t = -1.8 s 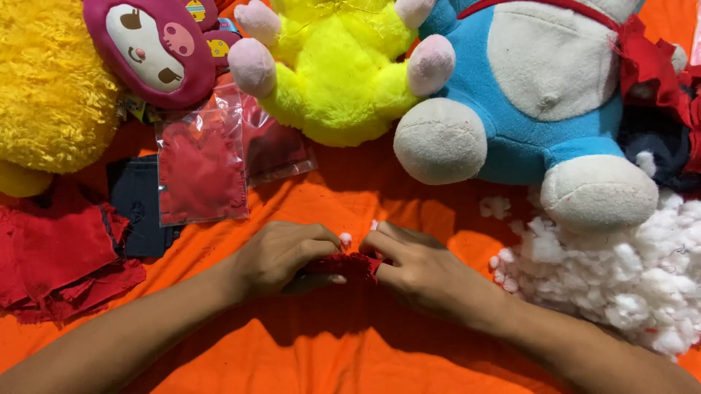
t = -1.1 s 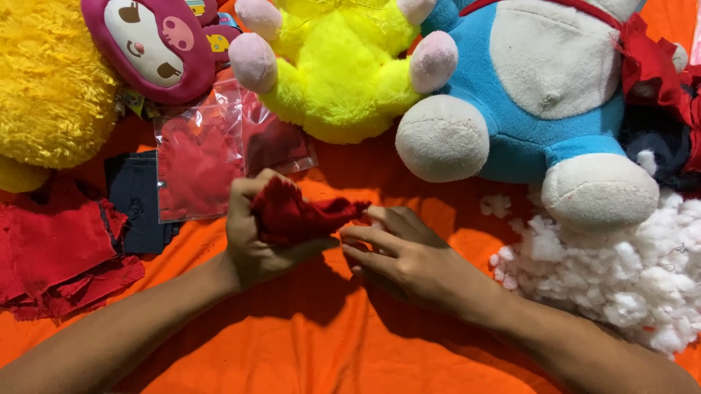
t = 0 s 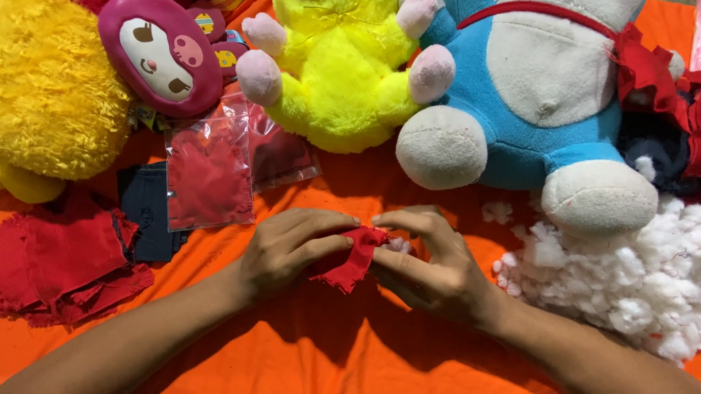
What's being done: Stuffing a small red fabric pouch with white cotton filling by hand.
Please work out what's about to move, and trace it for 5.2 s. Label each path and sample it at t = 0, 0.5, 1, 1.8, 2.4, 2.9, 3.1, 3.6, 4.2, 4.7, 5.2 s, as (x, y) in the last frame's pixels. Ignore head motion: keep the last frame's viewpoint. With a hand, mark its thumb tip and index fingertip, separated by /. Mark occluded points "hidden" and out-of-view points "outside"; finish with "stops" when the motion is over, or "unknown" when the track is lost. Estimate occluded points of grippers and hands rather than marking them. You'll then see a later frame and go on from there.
small red fabric pouch: (348, 256) (348, 255) (347, 254) (346, 244) (349, 261) (355, 263) (357, 262) (321, 228) (346, 267) (341, 250) (336, 238)
small white cotton tuft: hidden hidden hidden hidden hidden hidden hidden (390, 247) (383, 244) (350, 214) (350, 214)
left hand: (343, 250)/(354, 238) (332, 245)/(350, 232) (337, 251)/(362, 229) (339, 260)/(331, 213) (347, 271)/(338, 247) (346, 266)/(341, 253) (352, 269)/(343, 255) (299, 222)/(303, 201) (333, 269)/(344, 250) (338, 251)/(342, 232) (341, 242)/(334, 216)
right hand: (374, 249)/(364, 253) (369, 275)/(374, 256) (386, 240)/(362, 246) (372, 267)/(370, 254) (371, 256)/(386, 275) (368, 269)/(396, 282) (376, 258)/(395, 278) (370, 254)/(381, 224) (386, 247)/(376, 232) (401, 249)/(384, 231) (387, 245)/(388, 248)

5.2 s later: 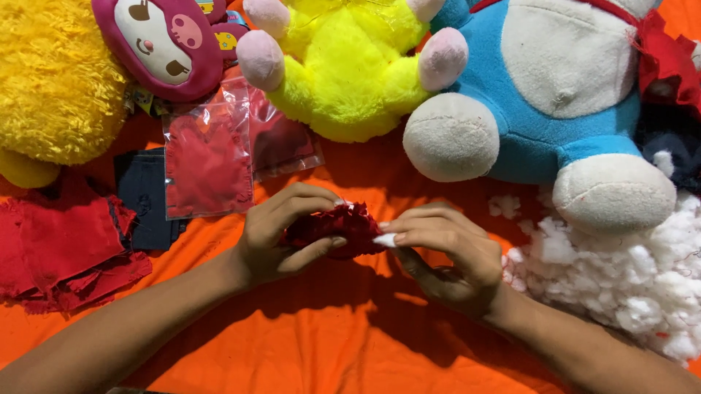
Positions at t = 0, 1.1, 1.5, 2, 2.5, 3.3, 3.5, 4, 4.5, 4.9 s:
small red fabric pouch: (337, 230) (341, 234) (342, 236) (341, 236) (344, 232) (341, 232) (341, 232) (346, 233) (347, 236) (348, 242)
left hand: (343, 234)/(336, 207) (352, 240)/(347, 217) (352, 245)/(349, 221) (351, 240)/(348, 219) (351, 239)/(344, 215) (351, 239)/(343, 217) (351, 239)/(346, 218) (350, 234)/(347, 214) (348, 240)/(343, 217) (355, 245)/(349, 222)
right hand: (391, 239)/(392, 242) (406, 243)/(402, 242) (394, 226)/(391, 219) (385, 237)/(381, 232) (391, 239)/(382, 234) (389, 230)/(377, 215) (388, 232)/(381, 227) (386, 241)/(374, 241) (398, 237)/(401, 230) (386, 244)/(372, 245)

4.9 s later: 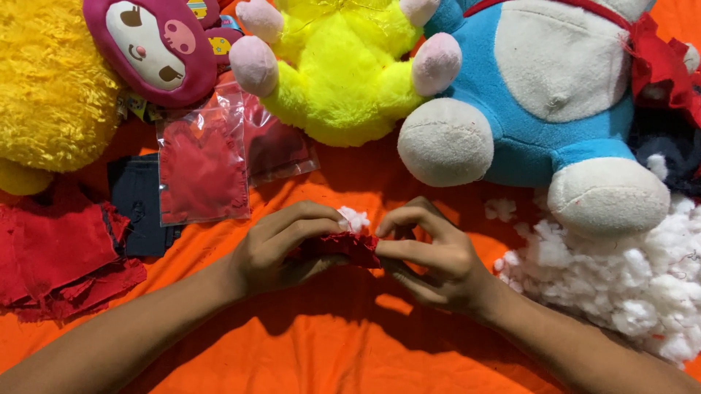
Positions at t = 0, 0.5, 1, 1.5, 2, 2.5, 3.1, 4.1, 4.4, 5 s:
small red fabric pouch: (344, 247) (344, 249) (346, 255) (344, 257) (351, 268) (340, 262) (335, 242) (339, 237) (340, 238) (343, 246)
small white cotton tuft: (353, 219) (353, 219) (353, 219) (353, 219) (353, 219) (368, 224) (386, 231) hidden hidden (369, 240)
left hand: (351, 250)/(345, 227) (345, 257)/(344, 227) (344, 262)/(342, 240) (345, 263)/(341, 240) (341, 271)/(347, 255) (358, 269)/(365, 263) (331, 247)/(329, 218) (361, 276)/(346, 249) (352, 262)/(348, 243) (339, 259)/(333, 248)
right hand: (382, 249)/(369, 250) (356, 267)/(369, 269) (360, 260)/(382, 273) (362, 275)/(378, 281) (370, 246)/(362, 246) (365, 267)/(351, 253) (389, 255)/(392, 249) (376, 265)/(376, 252) (374, 269)/(361, 252) (382, 260)/(376, 255)

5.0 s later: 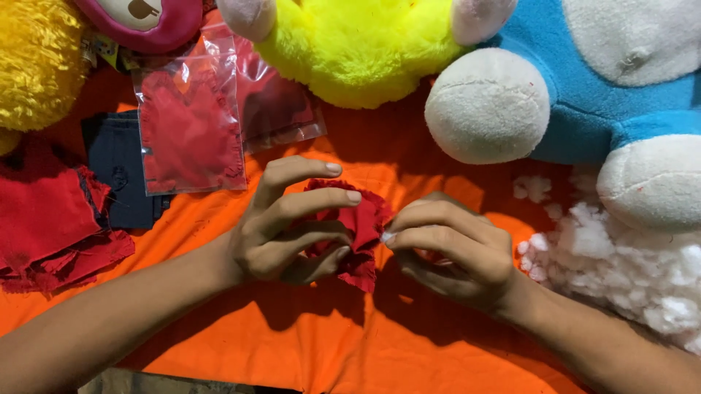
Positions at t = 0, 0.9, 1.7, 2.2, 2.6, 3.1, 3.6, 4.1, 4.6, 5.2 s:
small red fabric pouch: (350, 230) (357, 234) (364, 258) (354, 256) (364, 263) (365, 259) (362, 256) (327, 199) (350, 281) (347, 263)
small white cotton tuft: hidden hidden hidden hidden hidden hidden hidden (440, 205) (370, 249) (356, 238)
left hand: (345, 246)/(339, 231) (347, 281)/(362, 237) (348, 268)/(372, 233) (351, 267)/(364, 225) (356, 274)/(374, 239) (331, 259)/(356, 244) (346, 267)/(358, 237) (346, 223)/(313, 177) (351, 265)/(380, 228) (332, 244)/(356, 230)
right hand: (395, 248)/(389, 242) (401, 265)/(374, 246) (389, 261)/(388, 184) (387, 249)/(381, 259) (387, 281)/(410, 286) (377, 281)/(403, 278) (384, 261)/(412, 273) (437, 234)/(415, 184) (390, 260)/(375, 244) (386, 251)/(363, 227)

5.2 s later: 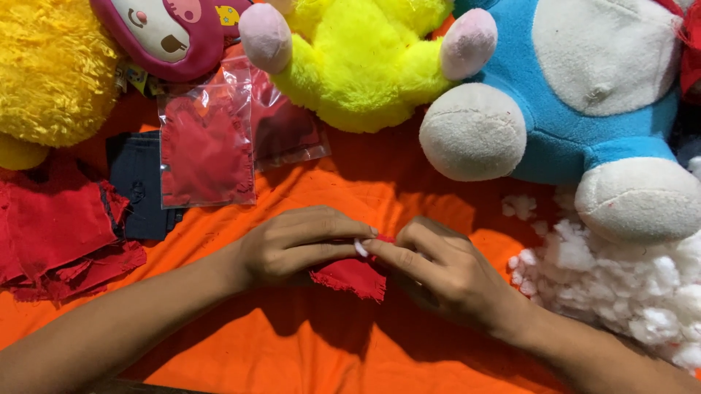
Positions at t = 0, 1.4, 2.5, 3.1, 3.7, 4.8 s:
small red fabric pouch: (353, 271) (356, 280) (352, 248) (353, 243) (351, 246) (349, 254)
small white cotton tuft: (360, 248) hidden (394, 288) (404, 271) (407, 271) (380, 243)
left hand: (339, 253)/(361, 242) (346, 261)/(378, 257) (355, 254)/(363, 230) (355, 249)/(363, 224) (348, 248)/(361, 224) (337, 241)/(359, 224)
right hand: (388, 261)/(367, 239) (394, 263)/(382, 261) (390, 273)/(381, 276) (397, 271)/(395, 266) (404, 276)/(404, 264) (389, 263)/(382, 245)

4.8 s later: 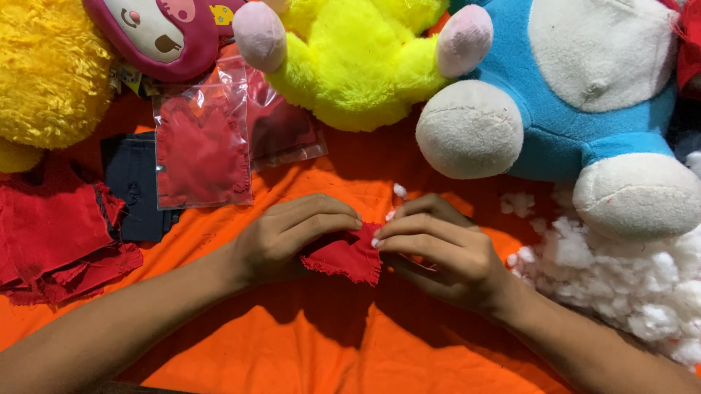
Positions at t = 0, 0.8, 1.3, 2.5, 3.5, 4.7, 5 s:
small red fabric pouch: (346, 254) (353, 261) (348, 257) (355, 258) (351, 291) (340, 249) (346, 263)
small white cotton tuft: (396, 200) (396, 200) (396, 200) (396, 200) hidden (405, 253) hidden
left hand: (333, 241)/(356, 224) (335, 244)/(359, 230) (337, 246)/(356, 227) (353, 261)/(362, 243) (339, 249)/(368, 246) (333, 231)/(352, 208) (333, 240)/(361, 223)
right hand: (386, 262)/(379, 244) (385, 263)/(393, 252) (387, 265)/(385, 253) (387, 246)/(398, 262) (380, 243)/(370, 248) (410, 262)/(431, 248) (397, 272)/(385, 255)

